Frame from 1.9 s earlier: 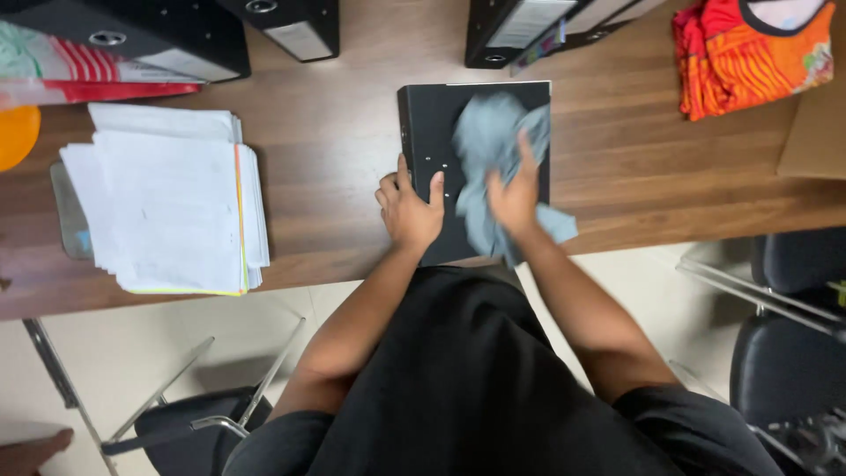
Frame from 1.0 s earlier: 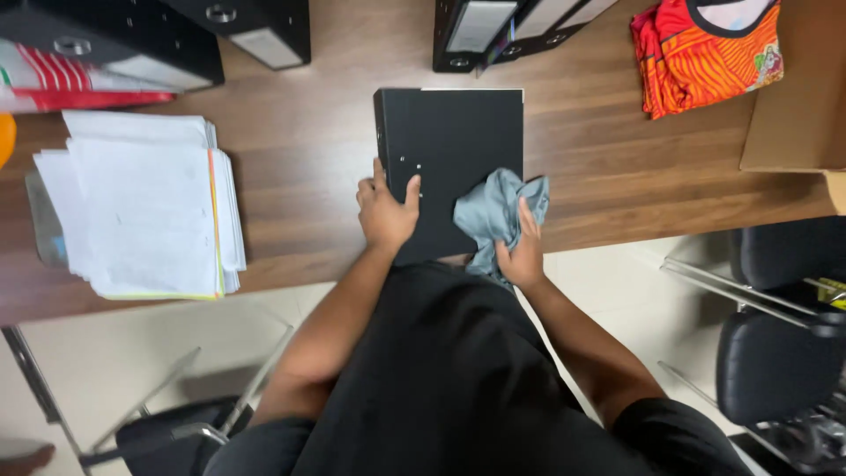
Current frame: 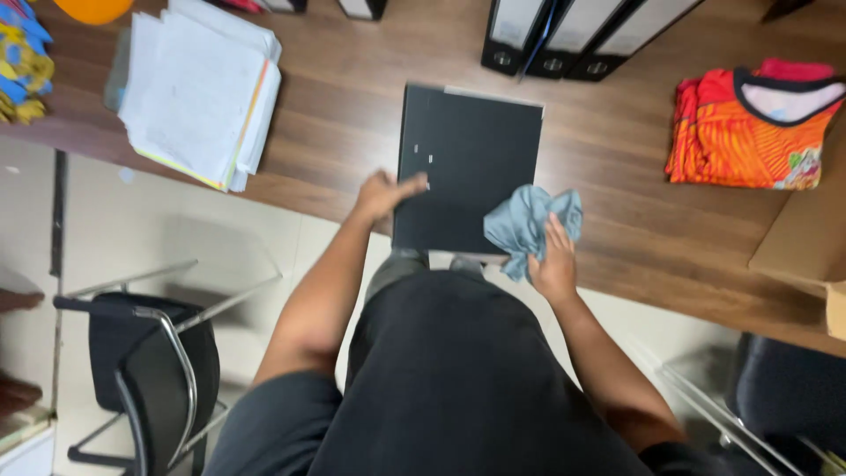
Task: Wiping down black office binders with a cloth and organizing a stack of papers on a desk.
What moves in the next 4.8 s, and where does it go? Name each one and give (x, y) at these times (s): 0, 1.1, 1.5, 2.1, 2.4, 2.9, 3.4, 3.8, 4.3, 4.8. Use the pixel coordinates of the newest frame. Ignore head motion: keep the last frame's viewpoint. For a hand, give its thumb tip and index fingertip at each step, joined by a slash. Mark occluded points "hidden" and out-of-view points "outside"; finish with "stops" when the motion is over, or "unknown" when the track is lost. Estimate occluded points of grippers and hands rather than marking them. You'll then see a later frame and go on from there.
empty black binder: (468, 172) (405, 169) (389, 145) (402, 129) (374, 149) (348, 138) (360, 108) (307, 93) (333, 131) (376, 137)
gray-blue cloth: (531, 225) (418, 115) (442, 68) (373, 115) (423, 108) (387, 107) (376, 176) (466, 186) (494, 211) (439, 154)
left hand: (422, 185)/(394, 188) (392, 184)/(375, 148) (374, 186)/(357, 132) (375, 176)/(356, 123) (331, 200)/(320, 129) (311, 190)/(295, 127) (306, 174)/(291, 111) (257, 158)/(246, 119) (281, 197)/(278, 154) (322, 204)/(339, 187)
right hand: (530, 256)/(544, 222) (394, 165)/(405, 116) (436, 116)/(442, 74) (375, 171)/(370, 127) (435, 135)/(439, 93) (397, 143)/(401, 107) (394, 201)/(394, 174) (477, 181)/(516, 162) (515, 194)/(544, 188) (427, 184)/(453, 155)

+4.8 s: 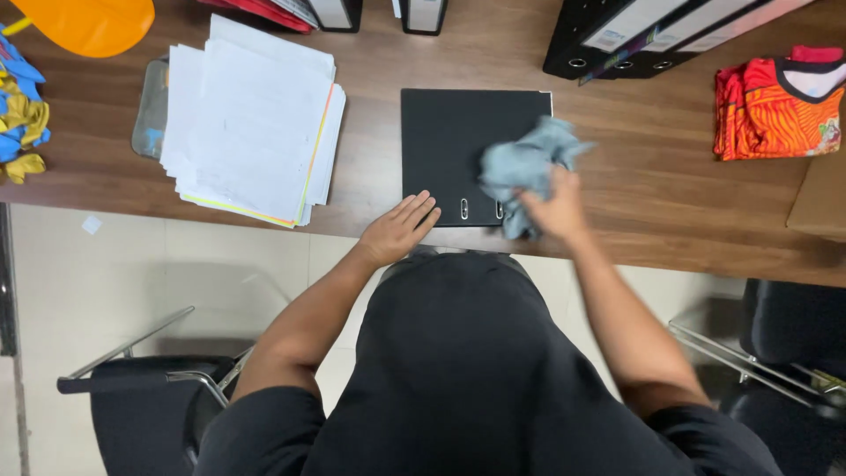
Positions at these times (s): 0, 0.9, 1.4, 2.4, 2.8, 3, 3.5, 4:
empty black binder: (473, 156) (469, 141) (476, 153) (488, 178) (489, 171) (478, 184) (472, 172) (481, 174)
gray-blue cloth: (529, 165) (513, 134) (515, 174) (539, 143) (461, 151) (478, 96) (486, 137) (630, 182)
left hand: (417, 229)/(437, 209) (441, 227)/(454, 198) (468, 229)/(453, 195) (466, 241)/(447, 195) (457, 242)/(441, 210) (450, 242)/(437, 202) (447, 241)/(436, 201) (442, 249)/(441, 195)
right hand: (520, 195)/(541, 165) (489, 167)/(495, 127) (496, 216)/(502, 173) (515, 177)/(531, 141) (460, 198)/(442, 162) (449, 129)/(449, 90) (489, 170)/(487, 133) (581, 210)/(585, 209)

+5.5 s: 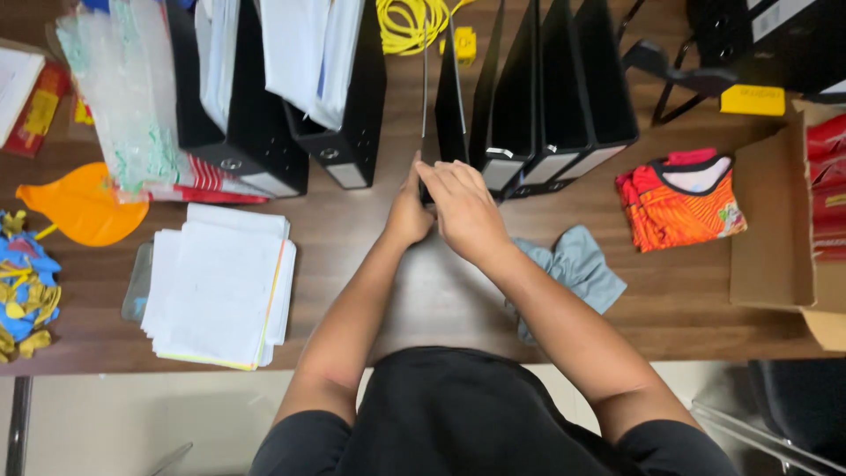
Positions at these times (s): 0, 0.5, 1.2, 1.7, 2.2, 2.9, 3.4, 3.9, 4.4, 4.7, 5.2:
empty black binder: (463, 112) (468, 88) (411, 97) stops
black binder filled with papers: (330, 86) (330, 86) (312, 69) (361, 97) (382, 106) (378, 108) (389, 106) (393, 101) (339, 138) stops
black binder filled with papers: (238, 99) (238, 99) (238, 99) (229, 104) (292, 106) (322, 106) (337, 105) (325, 105) (265, 127) stops
left hand: (438, 204)/(415, 149) (452, 181)/(429, 132) (366, 238)/(350, 201) (257, 161)/(218, 132) (308, 176)/(285, 175) (325, 177)/(311, 172) (345, 175)/(324, 165) (340, 180)/(306, 127) (289, 258)/(257, 227) (263, 307)/(251, 293) (155, 315)/(143, 304)
right hand: (439, 201)/(424, 161) (432, 183)/(434, 135) (300, 156)/(298, 107) (331, 160)/(363, 161) (336, 181)/(366, 170) (351, 191)/(371, 176) (367, 192)/(383, 177) (364, 188)/(365, 163) (329, 292)/(322, 271) (328, 319)/(320, 283) (277, 278)/(284, 263)

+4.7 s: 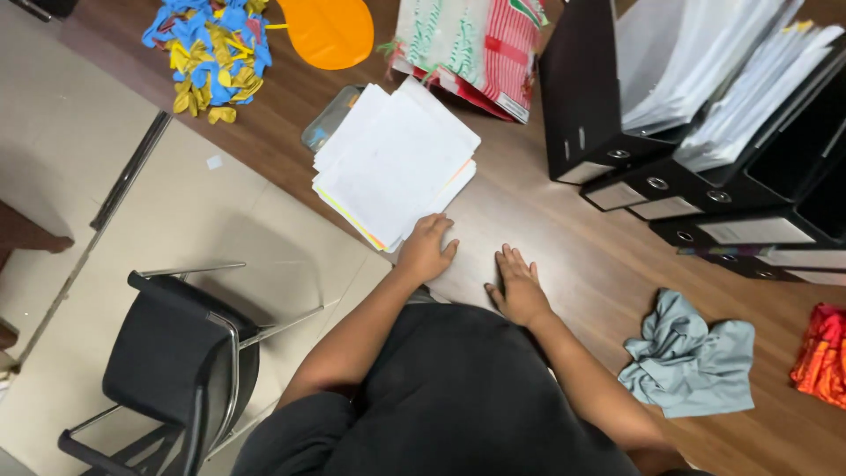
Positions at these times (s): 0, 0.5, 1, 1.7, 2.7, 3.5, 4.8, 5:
paper stack with orange and yellow sheets: (394, 172) (394, 172) (399, 164) (390, 161) (503, 244) (540, 297) (567, 292) (546, 253)
left hand: (455, 243)/(450, 223) (366, 187)/(361, 170) (364, 182)/(353, 143) (363, 189)/(357, 154) (447, 230)/(475, 219) (496, 288)/(512, 279) (472, 252)/(466, 253) (411, 218)/(416, 211)
right hand: (489, 288)/(500, 252) (475, 225)/(486, 215) (421, 203)/(438, 204) (407, 181)/(419, 185) (518, 269)/(536, 259) (539, 310)/(542, 299) (554, 292)/(576, 282) (491, 236)/(495, 226)

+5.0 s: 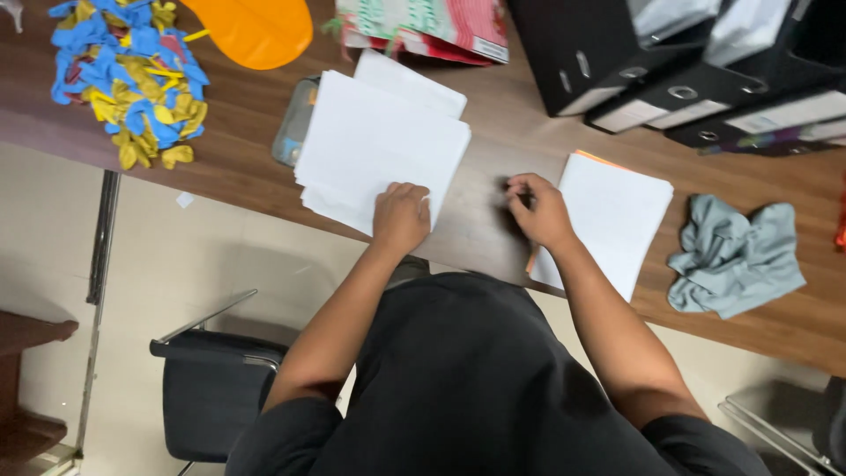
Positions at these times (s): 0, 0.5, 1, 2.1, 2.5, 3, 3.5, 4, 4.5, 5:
paper stack with orange and yellow sheets: (605, 225) (605, 225) (605, 225) (605, 225) (605, 225) (605, 225) (605, 238) (629, 244) (703, 264) (706, 253)
white paper stack: (381, 152) (389, 146) (393, 148) (526, 211) (499, 203) (483, 197) (491, 206) (510, 217) (562, 229) (590, 216)
left hand: (425, 204)/(426, 194) (378, 204)/(394, 171) (373, 206)/(390, 171) (464, 205)/(488, 189) (458, 207)/(457, 195) (457, 196)/(451, 188) (466, 202)/(458, 195) (482, 213)/(471, 208) (530, 225)/(521, 214) (544, 217)/(517, 183)
right hand: (512, 196)/(512, 185) (404, 117)/(431, 83) (411, 137)/(427, 108) (535, 219)/(546, 205) (506, 213)/(516, 198) (556, 225)/(569, 205) (588, 247)/(643, 250) (616, 256)/(628, 252) (700, 276)/(713, 267) (698, 269)/(723, 267)

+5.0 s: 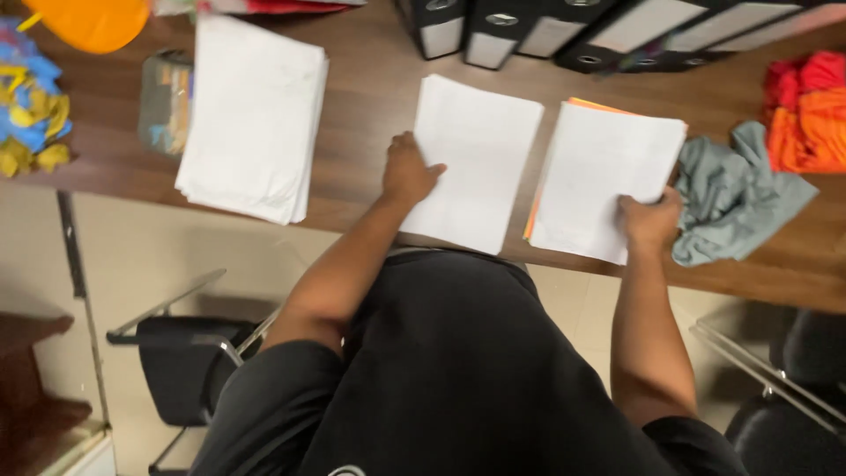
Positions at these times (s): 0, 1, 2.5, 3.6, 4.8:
paper stack with orange and yellow sheets: (605, 181) (516, 177) stops
white paper stack: (472, 163) (397, 162) stops
white paper stack with handwriting: (254, 119) (289, 109) (297, 137) (301, 149) (270, 137)
left hand: (442, 168)/(408, 137) (230, 137)/(209, 125) (243, 155)/(234, 130) (249, 162)/(246, 143) (196, 135)/(211, 115)
right hand: (625, 196)/(653, 189) (295, 136)/(318, 134) (269, 142)/(329, 157) (284, 164)/(300, 146) (245, 149)/(278, 130)

